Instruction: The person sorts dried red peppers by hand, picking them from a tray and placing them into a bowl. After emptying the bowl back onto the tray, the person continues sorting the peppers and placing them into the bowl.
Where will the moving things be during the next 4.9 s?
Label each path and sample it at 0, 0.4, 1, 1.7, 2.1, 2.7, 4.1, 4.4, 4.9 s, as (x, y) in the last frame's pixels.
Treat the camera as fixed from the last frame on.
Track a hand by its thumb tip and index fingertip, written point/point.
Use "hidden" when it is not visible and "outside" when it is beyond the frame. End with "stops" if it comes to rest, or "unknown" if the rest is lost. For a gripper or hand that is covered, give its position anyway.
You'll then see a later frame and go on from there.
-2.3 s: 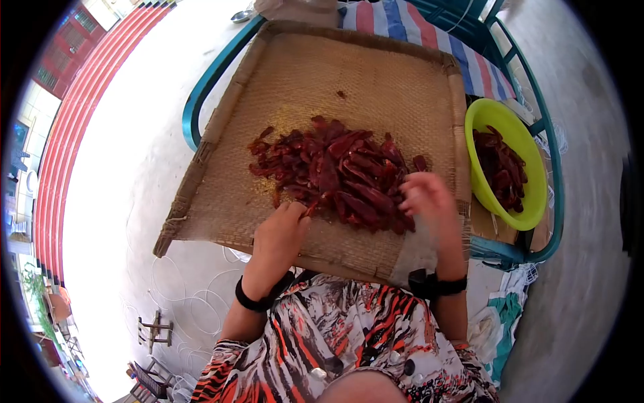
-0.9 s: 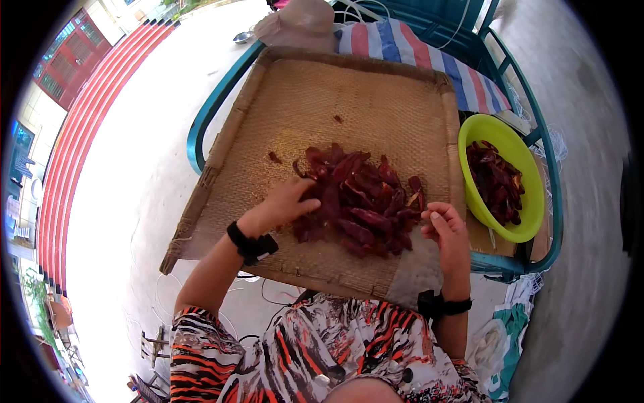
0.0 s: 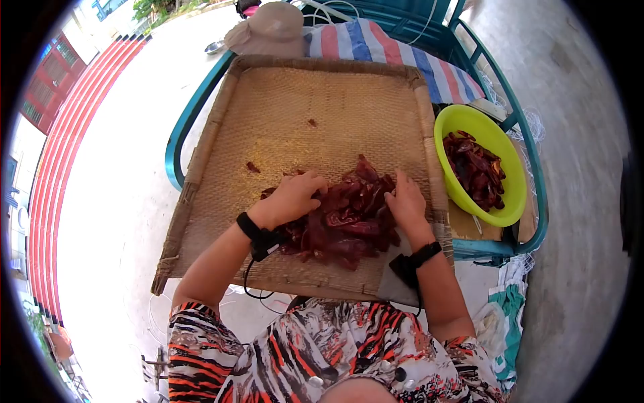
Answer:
pile of dried red peppers: (340, 217) (332, 215) (330, 214) (334, 214) (326, 215) (326, 215) (324, 214) (322, 216) (318, 218)
short dried red pepper: (388, 178) (386, 175) (457, 161) hidden hidden hidden hidden hidden hidden
dark red dried pepper: hidden hidden hidden hidden hidden hidden hidden (351, 178) (393, 167)
left hand: (315, 202)/(321, 191) (344, 207)/(341, 190) (323, 218)/(318, 210) (324, 222)/(329, 202) (314, 234)/(322, 213) (315, 233)/(320, 213) (316, 229)/(319, 213) (317, 228)/(319, 214) (309, 220)/(308, 206)
right hand: (388, 194)/(395, 176) (380, 185)/(385, 171) (448, 175)/(442, 166) (441, 177)/(440, 173) (366, 204)/(375, 186) (390, 177)/(391, 167) (350, 179)/(356, 170) (348, 184)/(350, 174) (385, 174)/(389, 159)

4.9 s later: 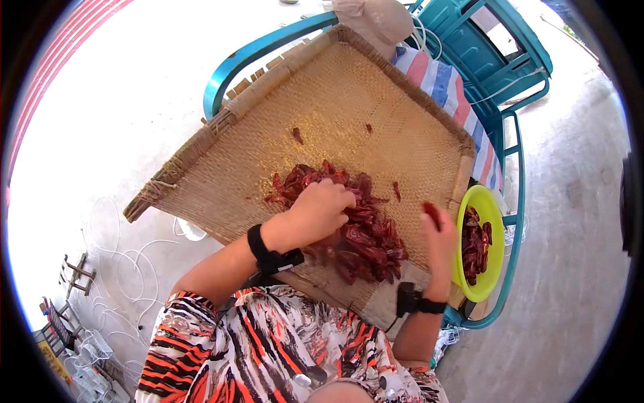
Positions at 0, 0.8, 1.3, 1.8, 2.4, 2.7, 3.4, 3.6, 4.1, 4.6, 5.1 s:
pile of dried red peppers: (344, 222) (342, 217) (346, 222) (352, 228) (357, 228) (346, 232) (342, 222) (357, 226) (370, 228) stops
thin dried red pepper: hidden hidden hidden hidden (413, 242) (385, 234) (387, 238) (405, 243) hidden hidden hidden
left hand: (343, 221)/(348, 208) (333, 219)/(337, 191) (332, 221)/(336, 191) (332, 221)/(334, 193) (331, 218)/(337, 194) (360, 219)/(365, 189) (362, 230)/(363, 225) (368, 225)/(368, 219) (372, 230)/(375, 226) (374, 238)/(376, 232) (372, 238)/(378, 233)
right hand: (424, 217)/(430, 206) (416, 229)/(418, 214) (396, 249)/(404, 234) (395, 260)/(395, 241) (418, 250)/(417, 238) (392, 243)/(392, 230) (384, 240)/(385, 229) (395, 243)/(398, 232) (436, 250)/(440, 241) (439, 251)/(448, 240) (484, 258)/(486, 250)

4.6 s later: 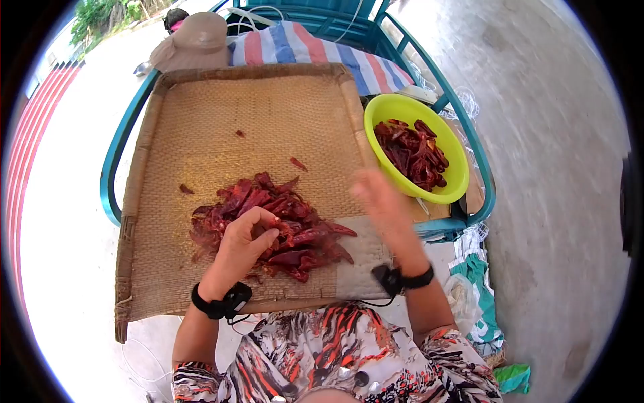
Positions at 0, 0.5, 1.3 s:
left hand: (277, 231)/(275, 225) (275, 232)/(279, 224) (291, 294)/(292, 284)
right hand: (356, 193)/(361, 175) (412, 163)/(410, 153) (421, 165)/(433, 151)

